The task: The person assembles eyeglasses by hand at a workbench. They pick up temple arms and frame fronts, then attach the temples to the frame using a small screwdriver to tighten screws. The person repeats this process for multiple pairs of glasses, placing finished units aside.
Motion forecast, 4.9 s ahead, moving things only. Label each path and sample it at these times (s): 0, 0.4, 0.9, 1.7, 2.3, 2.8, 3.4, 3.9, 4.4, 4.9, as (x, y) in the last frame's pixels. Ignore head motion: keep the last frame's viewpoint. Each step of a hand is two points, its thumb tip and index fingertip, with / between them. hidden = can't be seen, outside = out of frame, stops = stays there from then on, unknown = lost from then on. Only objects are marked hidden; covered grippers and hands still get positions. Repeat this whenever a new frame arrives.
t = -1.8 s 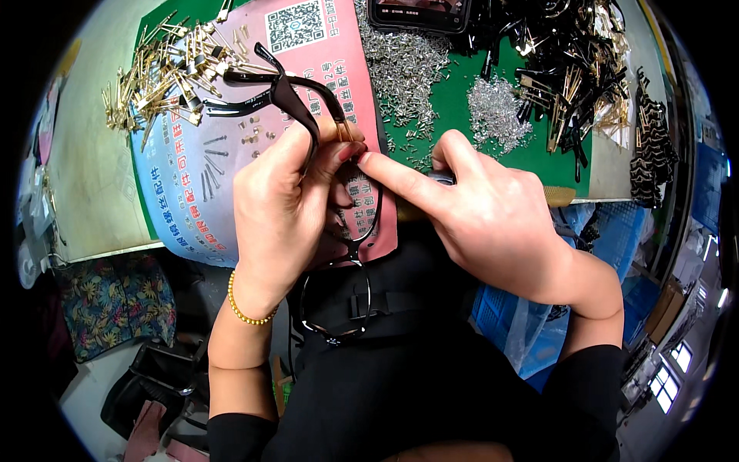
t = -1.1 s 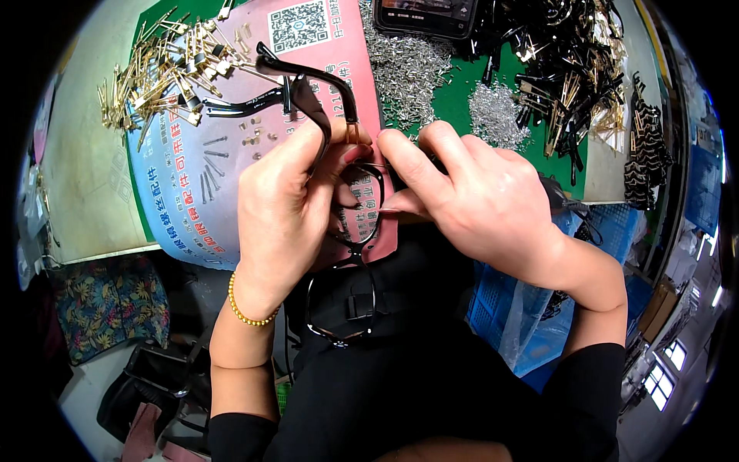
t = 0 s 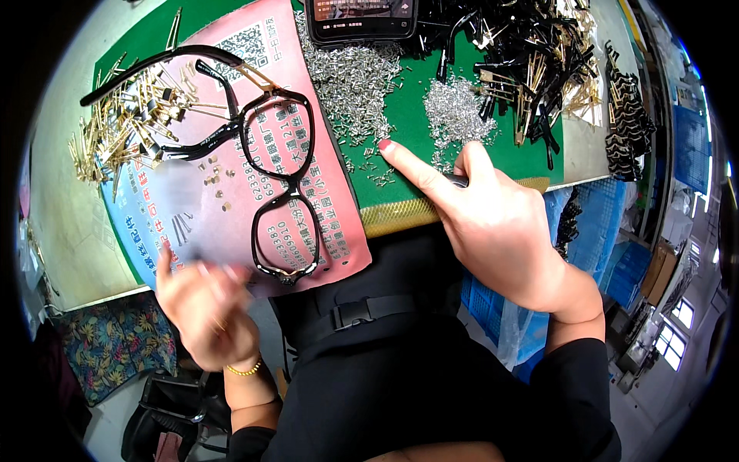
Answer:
black eyeglass frame: (289, 185) (269, 137) (267, 141) (276, 140) (280, 137) (104, 239) (98, 258) stops
small electric screwdriver: (457, 181) (424, 198) (382, 219) (383, 212) (486, 186) (551, 166) (524, 76) (582, 127) (548, 199) (498, 219)
black and gold temple arm: (191, 51) (130, 56) (100, 93) (119, 63) (135, 54) hidden hidden hidden hidden hidden
black and gold temple arm: hidden (275, 317) (282, 333) (290, 315) (280, 316) (150, 282) (71, 245) stops
black and gold temple arm: hidden hidden hidden hidden hidden hidden hidden (535, 96) (527, 167) (470, 209)
left hand: (229, 281)/(226, 277) (310, 253)/(294, 255) (307, 256)/(299, 249) (300, 247)/(296, 247) (296, 245)/(290, 242) (82, 209)/(85, 214) (511, 114)/(487, 111) (521, 87)/(510, 66) (442, 217)/(442, 207) (411, 243)/(420, 225)
right hand: (463, 198)/(401, 154) (432, 229)/(370, 196) (410, 238)/(329, 220) (402, 232)/(332, 220) (360, 226)/(329, 202) (538, 157)/(537, 147) (517, 83)/(530, 87) (560, 121)/(556, 98) (513, 169)/(504, 167) (463, 229)/(470, 192)

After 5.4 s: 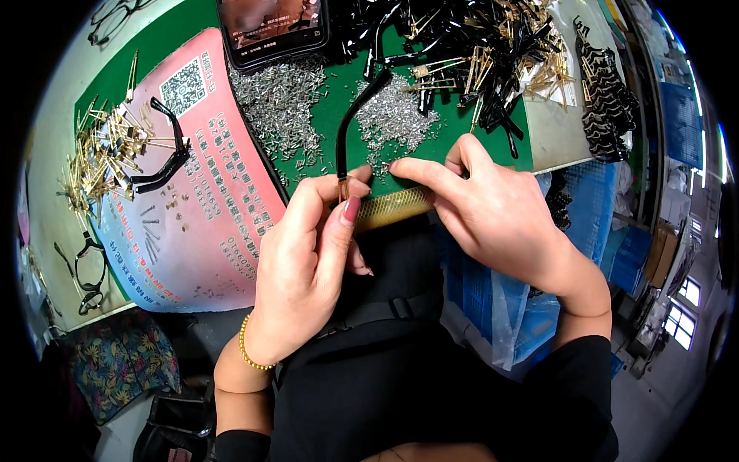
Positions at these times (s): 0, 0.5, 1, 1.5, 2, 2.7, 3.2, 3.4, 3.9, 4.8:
small electric screwdriver: hidden hidden hidden (426, 227) (330, 216) (159, 118) (191, 117) (197, 114) (225, 100) (440, 214)
black and gold temple arm: (345, 125) (326, 131) (328, 134) (343, 139) (224, 186) (121, 168) (152, 139) (158, 137) (105, 218) (369, 299)
black and gold temple arm: (173, 119) (173, 119) (173, 119) (173, 119) (173, 119) (171, 115) (170, 112) (162, 111) (226, 129) (424, 209)
left hand: (346, 206)/(356, 189) (324, 209)/(332, 197) (319, 210)/(330, 195) (329, 212)/(329, 188) (236, 231)/(220, 194) (108, 180)/(115, 170) (159, 152)/(153, 145) (166, 159)/(155, 151) (131, 202)/(118, 191) (363, 255)/(366, 243)
right hand: (444, 195)/(405, 166) (440, 192)/(399, 162) (438, 193)/(393, 163) (394, 232)/(355, 183) (314, 235)/(298, 182) (176, 133)/(187, 114) (203, 129)/(217, 109) (194, 142)/(206, 126) (234, 120)/(248, 84) (380, 235)/(379, 217)

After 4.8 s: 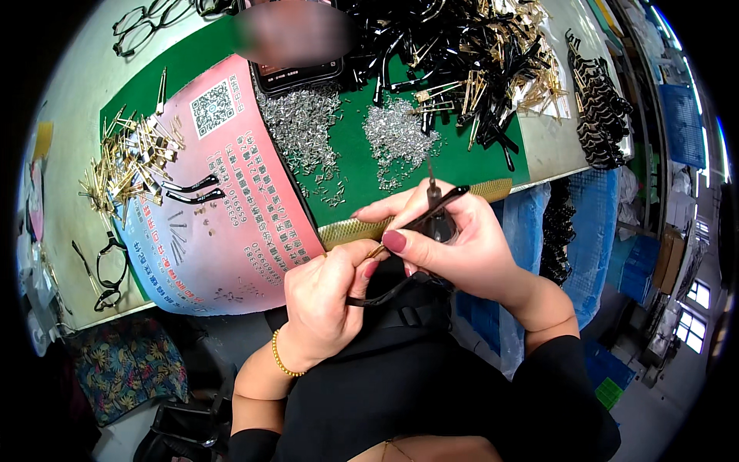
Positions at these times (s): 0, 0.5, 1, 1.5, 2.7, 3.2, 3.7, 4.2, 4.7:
black eyeglass frame: hidden hidden hidden hidden hidden hidden (284, 247) (271, 238) (285, 283)
small electric screwdriver: (439, 219) hidden hidden hidden (434, 31) outside (388, 221) (419, 204) (377, 223)
black and gold temple arm: (379, 298) (331, 230) (352, 200) (338, 211) (177, 212) (184, 197) (290, 241) (172, 258) (250, 209)
black and gold temple arm: (425, 215) (323, 145) (352, 129) (339, 130) (129, 177) (137, 192) (258, 163) (136, 208) (206, 175)
left hand: (373, 259)/(375, 248) (326, 232)/(335, 202) (349, 203)/(352, 176) (341, 211)/(347, 185) (181, 206)/(187, 183) (178, 217)/(178, 187) (256, 216)/(261, 182) (197, 209)/(196, 182) (255, 205)/(263, 189)
right hand: (387, 238)/(386, 224) (448, 207)/(416, 178) (444, 198)/(413, 175) (444, 204)/(408, 176) (423, 62)/(440, 41) outside/(482, 10) (399, 237)/(378, 209) (417, 223)/(368, 202) (388, 239)/(313, 223)

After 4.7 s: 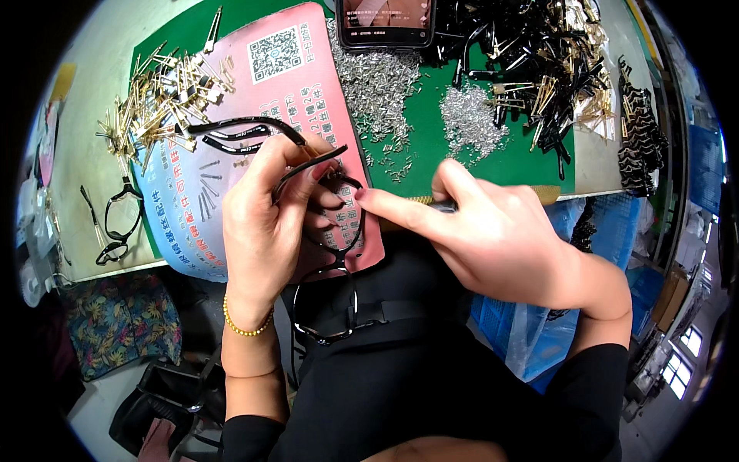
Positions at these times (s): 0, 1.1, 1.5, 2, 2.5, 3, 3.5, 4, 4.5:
black eyeglass frame: (335, 256) (339, 258) (342, 263) (343, 260) (341, 257) (319, 167) (319, 167) (312, 159) (309, 136)
small electric screwdriver: (442, 207) (425, 195) (426, 192) (419, 187) (408, 183) (466, 204) (491, 193) (487, 196) (409, 215)
black and gold temple arm: (303, 169) (336, 189) (344, 176) (338, 169) (328, 155) (172, 174) (183, 223) (321, 346) (278, 307)
black and gold temple arm: (260, 121) (269, 148) (293, 131) (285, 118) (278, 95) (224, 34) (224, 34) (226, 27) (195, 25)
left hand: (310, 165)/(321, 149) (311, 191)/(326, 166) (309, 185)/(326, 161) (321, 174)/(332, 153) (306, 157)/(322, 131) (184, 151)/(195, 113) (221, 215)/(218, 197) (343, 270)/(327, 275) (331, 249)/(312, 246)
right hand: (447, 226)/(376, 195) (432, 214)/(374, 194) (428, 208)/(367, 183) (419, 200)/(360, 176) (402, 187)/(383, 139) (451, 213)/(440, 155) (489, 210)/(453, 176) (485, 211)/(442, 174) (435, 241)/(366, 213)

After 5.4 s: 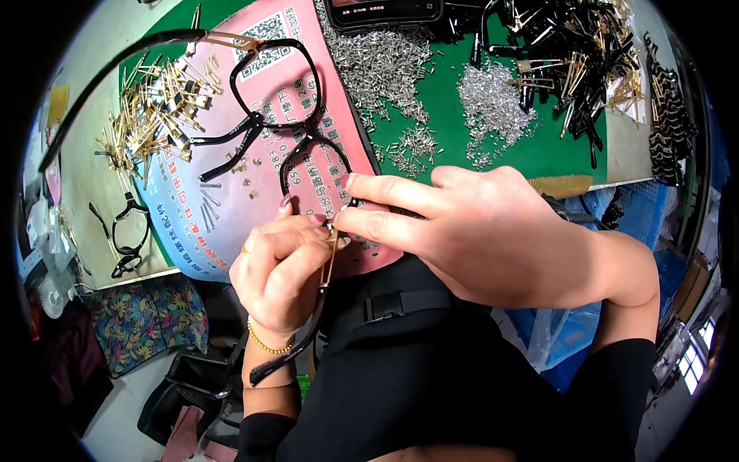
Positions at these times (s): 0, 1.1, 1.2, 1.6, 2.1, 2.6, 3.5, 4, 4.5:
black eyeglass frame: (307, 129) (319, 121) (322, 120) (210, 292) (108, 234) (121, 224) stops
small electric screwdriver: (410, 213) (531, 179) (535, 183) (484, 212) (498, 200) (612, 122) (651, 148) (595, 205) (583, 209)
black and gold temple arm: (314, 318) (318, 301) (323, 300) (145, 327) hidden hidden hidden hidden hidden
black and gold temple arm: (127, 52) (160, 35) (168, 42) (114, 243) hidden hidden hidden hidden hidden
black and gold temple arm: hidden hidden hidden hidden hidden hidden (626, 126) (557, 190) (537, 204)
left hand: (336, 243)/(325, 241) (339, 229)/(328, 227) (340, 226)/(330, 223) (206, 258)/(159, 246) (99, 188)/(85, 181) (519, 69)/(508, 64) (469, 99)/(468, 90) (471, 224)/(490, 191) (462, 237)/(486, 206)
right hand: (438, 233)/(365, 213) (402, 215)/(372, 193) (405, 215)/(374, 192) (453, 194)/(441, 187) (462, 212)/(458, 203) (602, 118)/(601, 111) (621, 129)/(624, 124) (539, 194)/(559, 181) (531, 211)/(546, 205)

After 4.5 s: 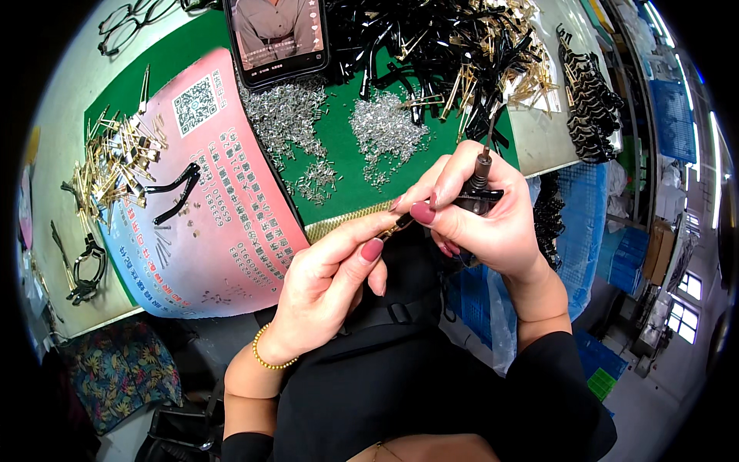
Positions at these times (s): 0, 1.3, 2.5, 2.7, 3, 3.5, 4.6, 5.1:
small electric screwdriver: (475, 199) hidden hidden hidden hidden (395, 222) (283, 174) (358, 212)
black and gold temple arm: (433, 206) (327, 140) (309, 139) (310, 142) (310, 144) (318, 145) (111, 220) (88, 197)
black temple tip: (180, 202) (180, 202) (180, 202) (180, 202) (180, 202) (180, 202) (159, 188) (304, 233)
left hand: (371, 248)/(392, 218) (321, 211)/(331, 194) (314, 211)/(323, 194) (314, 212)/(323, 195) (312, 214)/(322, 197) (310, 216)/(318, 200) (115, 210)/(104, 198) (93, 214)/(86, 208)
right hand: (424, 212)/(437, 203) (428, 196)/(380, 161) (426, 196)/(387, 171) (426, 197)/(385, 174) (423, 196)/(384, 174) (376, 229)/(338, 189) (194, 216)/(187, 203) (324, 251)/(309, 226)

